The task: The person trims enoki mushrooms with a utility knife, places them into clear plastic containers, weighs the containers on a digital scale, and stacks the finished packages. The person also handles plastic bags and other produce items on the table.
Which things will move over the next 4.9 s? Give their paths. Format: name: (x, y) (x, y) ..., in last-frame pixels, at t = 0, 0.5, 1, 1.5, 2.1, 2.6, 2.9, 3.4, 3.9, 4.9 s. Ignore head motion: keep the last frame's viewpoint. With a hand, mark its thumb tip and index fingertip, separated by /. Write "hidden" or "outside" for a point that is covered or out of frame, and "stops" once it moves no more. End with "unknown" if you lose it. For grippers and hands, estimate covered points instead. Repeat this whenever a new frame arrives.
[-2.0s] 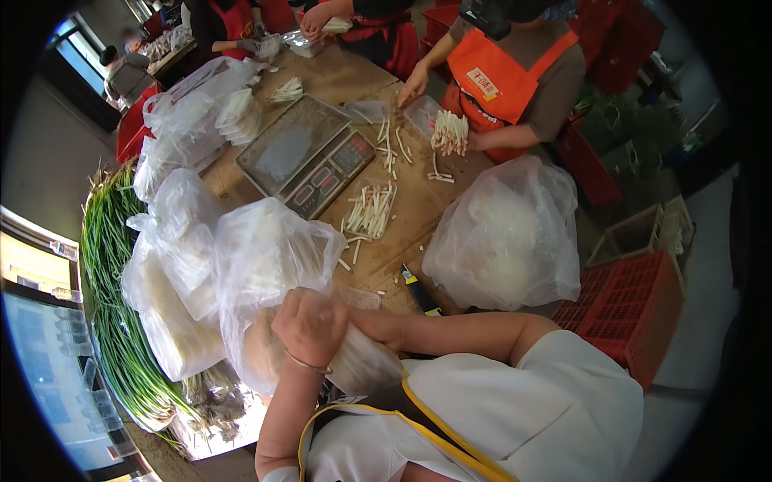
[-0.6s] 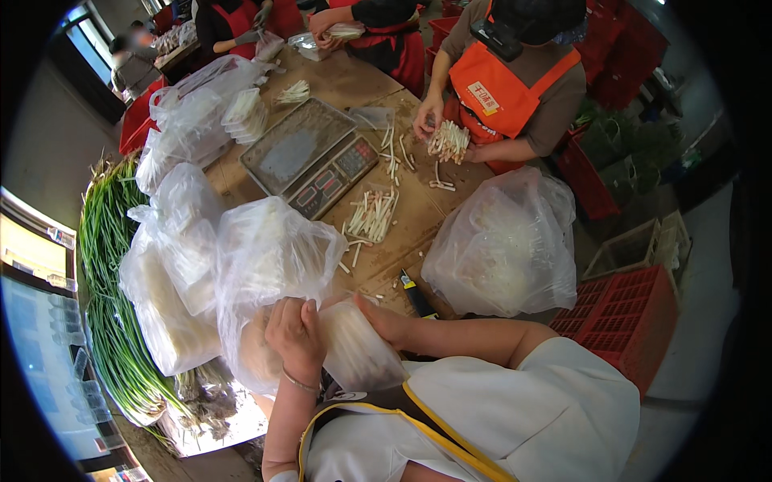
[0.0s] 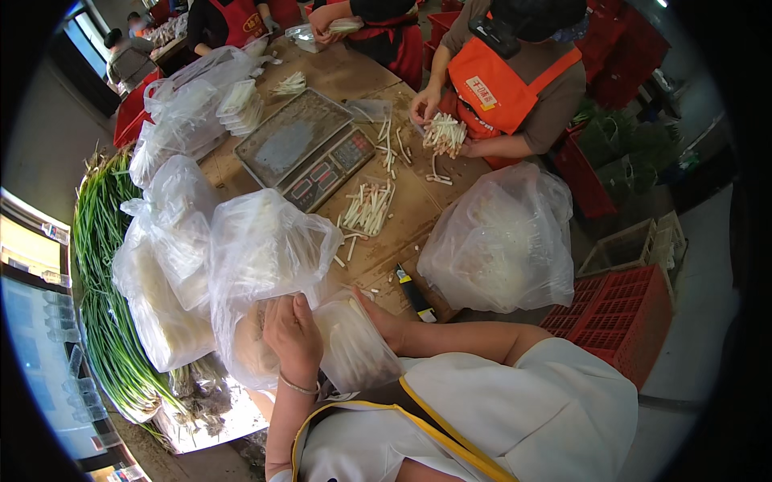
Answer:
clear plastic container: (352, 342) (352, 338) (355, 340) (341, 322) (385, 250) (380, 280) (366, 284) (368, 294) (363, 304) (374, 301)
clear plastic lid: (350, 343) (343, 344) (347, 344) (330, 338) (310, 316) (323, 297) hidden hidden hidden hidden
bunch of white mushroom stalks: (351, 337) (353, 327) (355, 329) (347, 306) (385, 250) (380, 278) (367, 282) (359, 290) stops
left hand: (295, 295)/(299, 313) (281, 298)/(297, 308) (296, 288)/(302, 307) (273, 309)/(280, 318) (275, 296)/(262, 288) (323, 297)/(314, 278) (309, 292)/(308, 278) (346, 293)/(333, 265) (363, 306)/(349, 274) (351, 322)/(335, 274)
right hand: (353, 286)/(318, 314) (351, 282)/(317, 308) (356, 285)/(322, 313) (364, 264)/(324, 288) (434, 199)/(365, 206) (433, 229)/(366, 223) (404, 228)/(350, 240) (384, 240)/(351, 257) (364, 270)/(361, 250) (399, 259)/(370, 239)

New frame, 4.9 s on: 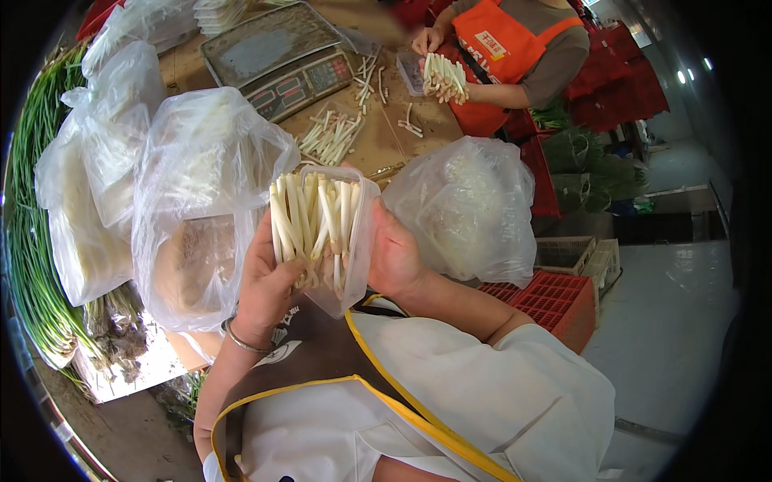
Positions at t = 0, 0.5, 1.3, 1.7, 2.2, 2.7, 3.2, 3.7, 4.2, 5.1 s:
clear plastic container: (334, 241) (334, 240) (330, 243) (335, 241) (329, 248) (333, 249) (333, 251) (318, 238) (299, 238) (308, 243)
bunch of white mushroom stalks: (314, 224) (304, 223) (297, 221) (298, 223) (299, 229) (292, 228) (280, 242) (275, 231) (282, 226) (289, 232)
left hand: (303, 263)/(290, 200) (309, 259)/(284, 202) (311, 251)/(271, 200) (303, 249)/(268, 199) (342, 259)/(282, 200) (311, 255)/(260, 207) (299, 272)/(231, 226) (291, 257)/(228, 220) (297, 240)/(276, 210) (294, 247)/(276, 217)
right hand: (378, 195)/(342, 167) (377, 197)/(338, 169) (367, 213)/(337, 170) (382, 198)/(338, 166) (356, 217)/(332, 178) (375, 229)/(344, 176) (387, 231)/(338, 176) (364, 206)/(325, 172) (306, 217)/(302, 202) (323, 231)/(317, 220)

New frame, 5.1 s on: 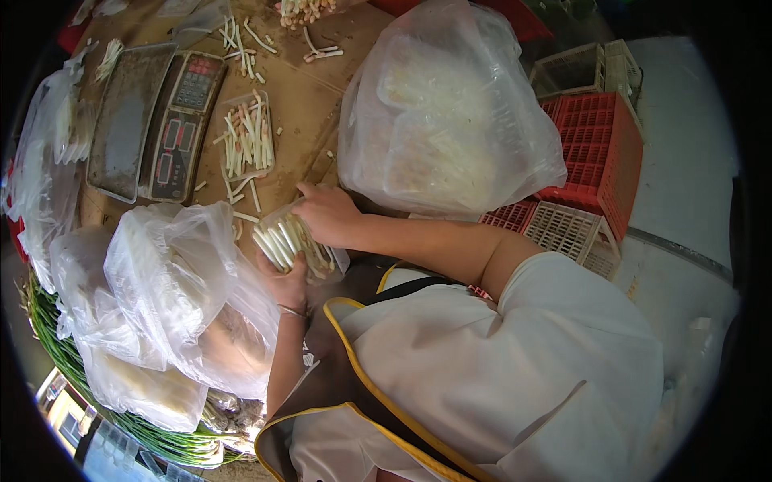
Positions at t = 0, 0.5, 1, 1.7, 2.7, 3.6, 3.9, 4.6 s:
left hand: (300, 253)/(267, 238) (302, 255)/(266, 238) (306, 253)/(272, 227) (305, 255)/(267, 236) (310, 249)/(273, 226) (313, 246)/(300, 232) (310, 239)/(297, 229) (311, 241)/(264, 226)
right hand: (314, 224)/(301, 216) (302, 222)/(300, 212) (315, 230)/(313, 222) (313, 227)/(302, 217) (324, 223)/(316, 215) (316, 242)/(316, 233) (320, 234)/(314, 204) (311, 241)/(309, 197)

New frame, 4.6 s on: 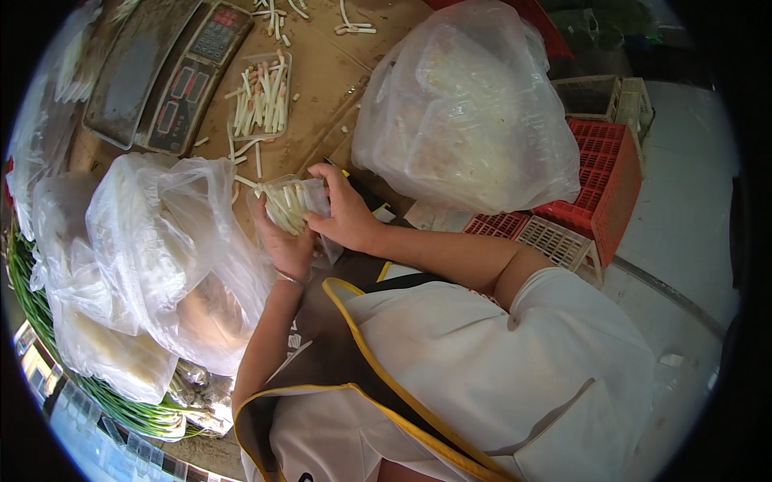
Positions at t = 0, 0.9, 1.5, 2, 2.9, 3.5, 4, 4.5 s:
clear plastic container: (303, 217) (259, 243) (288, 236) (293, 212) (313, 210) (312, 218) stops
bunch of white mushroom stalks: (287, 207) (225, 275) (253, 254) (290, 195) (307, 198) (312, 216) stops
left hand: (308, 217)/(262, 194) (243, 285)/(185, 261) (302, 250)/(221, 277) (303, 224)/(302, 191) (330, 239)/(334, 215) (293, 224)/(292, 206) (289, 212)/(294, 195) (285, 200)/(288, 193)
right hand: (310, 216)/(316, 171) (291, 286)/(269, 184) (322, 264)/(309, 185) (315, 205)/(311, 169) (316, 198)/(315, 174) (329, 202)/(323, 171) (341, 218)/(333, 177) (334, 220)/(329, 177)

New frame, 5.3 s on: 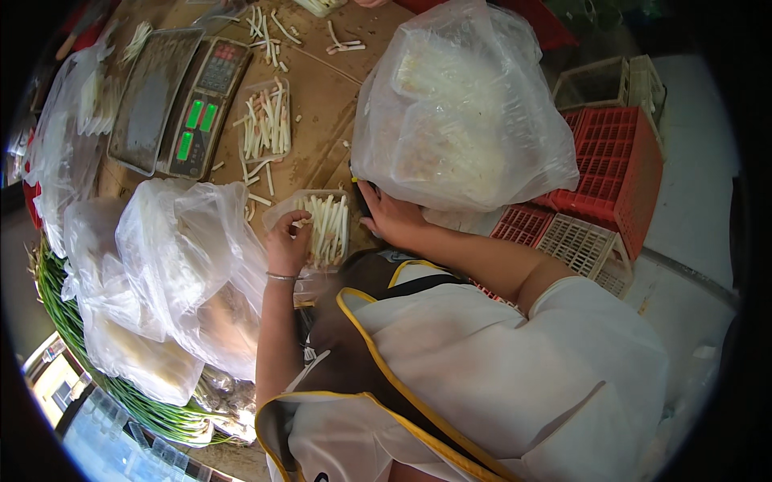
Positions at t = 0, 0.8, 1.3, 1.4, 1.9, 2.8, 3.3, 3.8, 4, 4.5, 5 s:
clear plastic container: (322, 229) (322, 229) (322, 229) (322, 229) (322, 229) (323, 228) (320, 229) (316, 229) (316, 229) (310, 234) (306, 236)
bunch of white mushroom stalks: (326, 229) (326, 229) (326, 229) (326, 229) (326, 229) (328, 225) (322, 225) (317, 225) (317, 226) (314, 229) (308, 229)
black and yellow utility knife: (361, 196) (363, 214) (326, 218) (326, 218) (344, 189) (357, 197) stops
left hand: (306, 227)/(303, 214) (302, 218)/(295, 213) (301, 217)/(288, 214) (301, 217)/(287, 213) (310, 221)/(299, 209) (316, 226)/(311, 210) (316, 234)/(302, 219) (314, 242)/(305, 223) (314, 246)/(307, 227) (312, 244)/(299, 226) (310, 248)/(300, 238)
right hand: (370, 216)/(363, 178) (372, 226)/(362, 200) (350, 224)/(338, 201) (349, 222)/(339, 200) (352, 207)/(357, 174) (349, 232)/(351, 186) (338, 234)/(345, 191) (333, 223)/(336, 194) (332, 224)/(335, 194) (331, 225)/(331, 197) (320, 229)/(321, 197)

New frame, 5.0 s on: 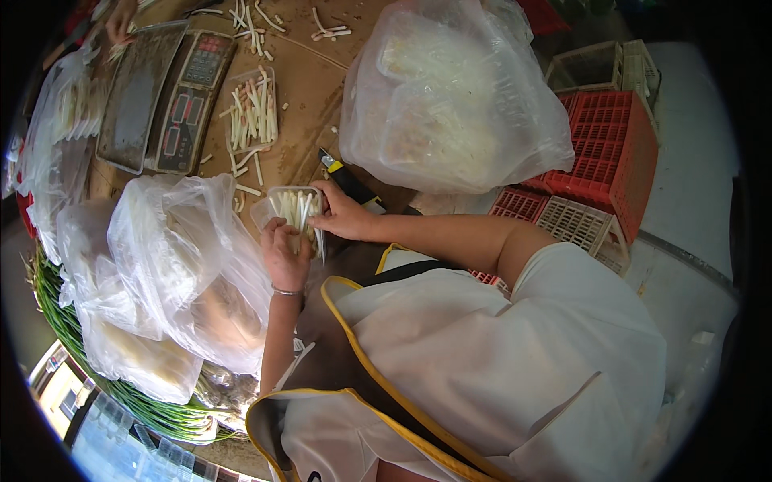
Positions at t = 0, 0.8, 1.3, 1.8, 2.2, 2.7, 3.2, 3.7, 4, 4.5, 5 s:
clear plastic container: (297, 224) (266, 220) (278, 290) (271, 314) (276, 308) (287, 312) (293, 314) (294, 306) (294, 294) (305, 225) (314, 221)
bunch of white mushroom stalks: (299, 217) (264, 224) (271, 302) (262, 326) (270, 311) (286, 311) (293, 314) (295, 307) (293, 293) (304, 224) (315, 221)
black and yellow utility knife: (350, 182) (350, 182) (350, 182) (350, 182) (350, 182) (350, 182) (350, 182) (350, 182) (350, 182) (350, 182) (335, 171)
single white mushroom stalk: hidden hidden hidden hidden hidden hidden hidden hidden (265, 302) (263, 227) (262, 217)
left hand: (302, 237)/(291, 227) (240, 247)/(225, 227) (235, 300)/(230, 282) (235, 307)/(230, 291) (252, 316)/(224, 304) (281, 323)/(279, 305) (281, 313)/(276, 305) (278, 304)/(275, 303) (267, 291)/(266, 286) (265, 233)/(263, 224) (266, 222)/(265, 211)
right hand: (311, 217)/(312, 185) (299, 209)/(300, 175) (306, 318)/(282, 236) (301, 340)/(270, 250) (305, 268)/(276, 249) (309, 291)/(288, 265) (317, 293)/(289, 263) (317, 283)/(290, 258) (318, 261)/(290, 244) (321, 200)/(298, 186) (340, 193)/(342, 177)

